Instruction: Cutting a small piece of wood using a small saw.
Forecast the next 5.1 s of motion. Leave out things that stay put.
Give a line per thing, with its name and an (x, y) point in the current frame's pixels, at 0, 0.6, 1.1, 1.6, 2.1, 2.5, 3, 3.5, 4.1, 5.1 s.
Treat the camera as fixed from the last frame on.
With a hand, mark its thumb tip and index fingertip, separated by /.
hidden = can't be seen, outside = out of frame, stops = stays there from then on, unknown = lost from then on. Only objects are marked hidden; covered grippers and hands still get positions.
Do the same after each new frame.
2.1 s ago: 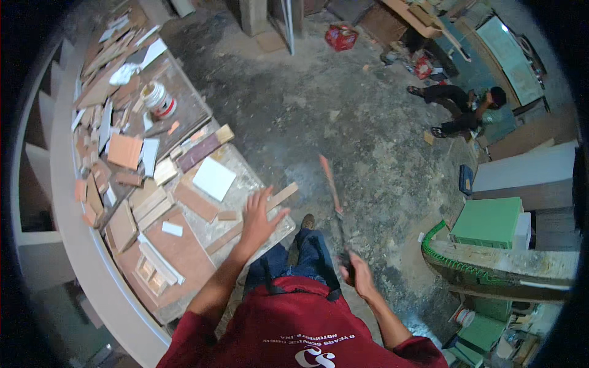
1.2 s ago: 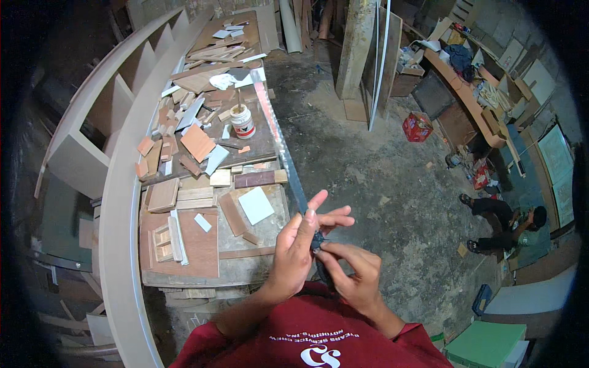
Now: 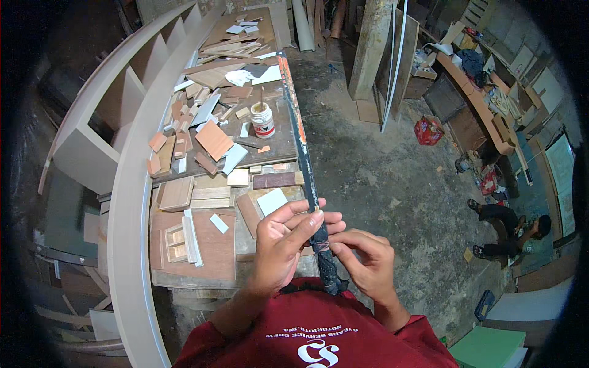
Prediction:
small saw with orange blade and black wrapped handle: (307, 179) (300, 179) (306, 179) (273, 180) (266, 180) (313, 172) (285, 174) (275, 181) (263, 185) (269, 198)
left hand: (316, 215)/(323, 202) (308, 210)/(314, 198) (310, 212)/(311, 197) (285, 201)/(287, 189) (293, 201)/(289, 194) (311, 216)/(312, 206) (305, 205)/(307, 197) (296, 208)/(304, 207) (277, 196)/(287, 188) (279, 210)/(286, 195)
right hand: (334, 247)/(332, 240) (328, 241)/(328, 234) (318, 252)/(316, 243) (308, 267)/(318, 260) (317, 245)/(317, 239) (313, 255)/(325, 246) (321, 252)/(322, 249) (333, 281)/(348, 270) (324, 259)/(340, 251) (326, 247)/(333, 243)

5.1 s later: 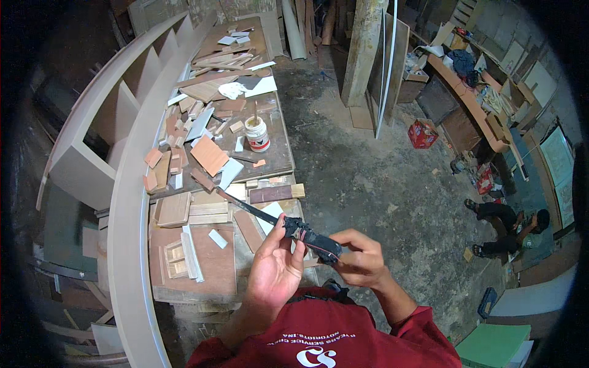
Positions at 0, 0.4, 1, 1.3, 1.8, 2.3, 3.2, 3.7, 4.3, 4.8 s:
small saw with orange blade and black wrapped handle: (267, 217) (264, 212) (252, 212) (242, 211) (252, 204) (252, 207) (258, 209) (265, 215) (266, 216) (261, 216)
left hand: (277, 229)/(283, 213) (278, 218)/(280, 206) (276, 212)/(279, 205) (268, 213)/(270, 206) (265, 212)/(271, 204) (278, 216)/(280, 209) (278, 218)/(281, 209) (291, 227)/(295, 221) (278, 217)/(284, 216) (281, 222)/(283, 215)
right hand: (325, 263)/(332, 259) (310, 263)/(323, 264) (305, 243)/(303, 238) (304, 262)/(303, 255) (337, 269)/(341, 266) (326, 242)/(324, 249) (342, 252)/(353, 255) (344, 246)/(330, 254) (311, 284)/(310, 279) (345, 268)/(340, 261)

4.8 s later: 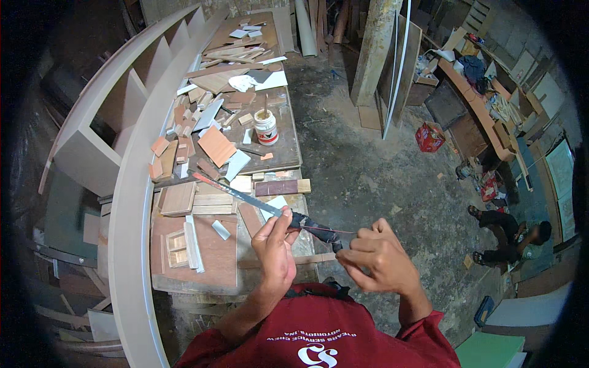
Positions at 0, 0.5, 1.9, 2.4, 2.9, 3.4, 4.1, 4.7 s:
small saw with orange blade and black wrapped handle: (267, 208) (283, 206) (269, 201) (271, 201) (271, 199) (278, 196) (261, 206) (239, 212)
left hand: (287, 215)/(289, 208) (307, 220)/(310, 215) (274, 204)/(287, 194) (287, 212)/(303, 207) (293, 214)/(307, 210) (240, 159)/(273, 147) (228, 173)/(236, 195) (229, 220)/(234, 233)
right hand: (349, 265)/(345, 257) (333, 292)/(331, 284) (317, 252)/(313, 243) (322, 250)/(316, 256) (318, 246)/(312, 258) (314, 240)/(301, 249) (324, 256)/(311, 276) (322, 271)/(309, 292)

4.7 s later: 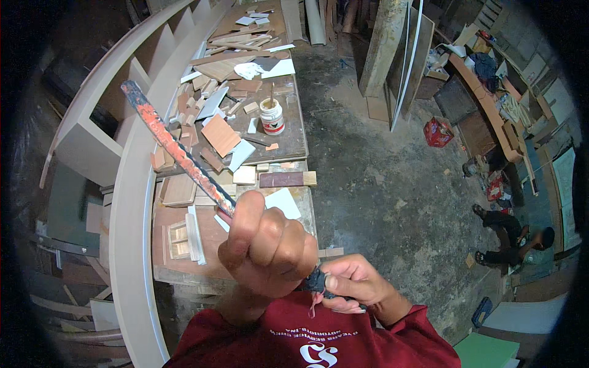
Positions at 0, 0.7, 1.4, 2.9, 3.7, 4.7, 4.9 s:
small saw with orange blade and black wrapped handle: (241, 216) (263, 191) (253, 201) (252, 191) (262, 199) (256, 184) (258, 186)
left hand: (229, 232)/(235, 243) (210, 157)/(240, 127) (208, 179)/(235, 187) (191, 175)/(209, 167) (198, 170)/(220, 167) (259, 172)/(294, 169) (258, 169)/(288, 163)
right hand: (328, 278)/(313, 298) (326, 249)/(317, 236) (319, 250)/(324, 235) (344, 226)/(346, 215) (346, 246)/(332, 232) (326, 244)/(326, 239) (318, 245)/(316, 229)

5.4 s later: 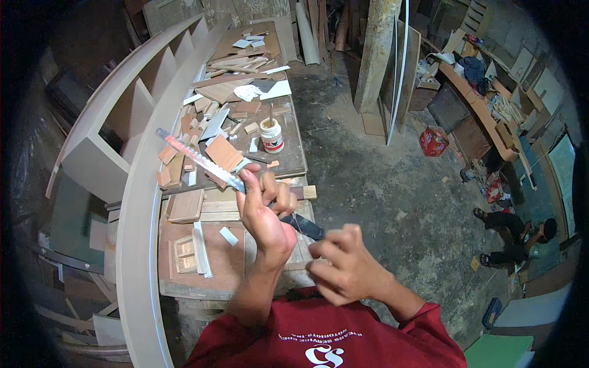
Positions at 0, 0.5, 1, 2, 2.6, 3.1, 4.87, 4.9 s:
small saw with orange blade and black wrapped handle: (254, 194) (254, 199) (269, 200) (266, 198) (258, 199) (246, 200) (273, 189) (269, 186)
left hand: (239, 172)/(258, 168) (220, 177)/(226, 178) (235, 176)/(241, 178) (239, 173)/(238, 177) (233, 176)/(241, 176) (213, 175)/(218, 176) (242, 161)/(241, 163) (239, 161)/(239, 164)
right hand: (318, 275)/(318, 265) (358, 231)/(355, 236) (330, 245)/(349, 175) (359, 235)/(357, 240) (332, 270)/(345, 186) (324, 281)/(324, 283) (379, 204)/(359, 194) (378, 207)/(357, 194)

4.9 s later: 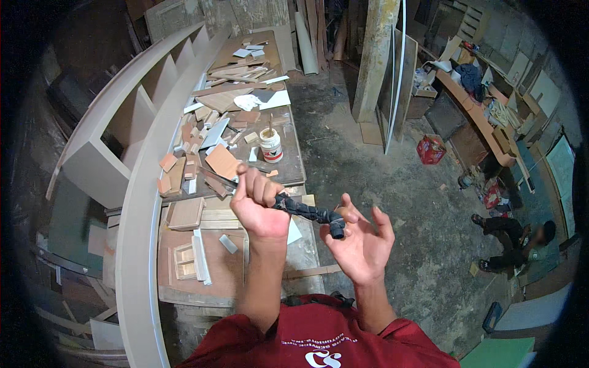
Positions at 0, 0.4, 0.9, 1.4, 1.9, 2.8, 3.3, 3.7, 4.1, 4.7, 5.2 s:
small saw with orange blade and black wrapped handle: (267, 195) (244, 227) (233, 230) (235, 221) (264, 207) (257, 212) (265, 208) (271, 210) (247, 217) (254, 211) (273, 216)
left hand: (238, 171)/(238, 173) (240, 214)/(246, 213) (228, 220)/(239, 215) (245, 206)/(257, 204) (258, 180)/(262, 176) (233, 189)/(236, 189) (242, 186)/(243, 186) (254, 189)/(254, 196) (228, 196)/(232, 198) (234, 187)/(238, 187) (260, 196)/(259, 202)
right hand: (372, 214)/(352, 202) (325, 230)/(331, 214) (338, 245)/(328, 214) (305, 248)/(318, 246) (354, 245)/(338, 255) (336, 253)/(332, 237) (348, 236)/(338, 213) (323, 231)/(334, 208) (321, 217)/(332, 201) (337, 231)/(332, 236) (329, 226)/(322, 235)

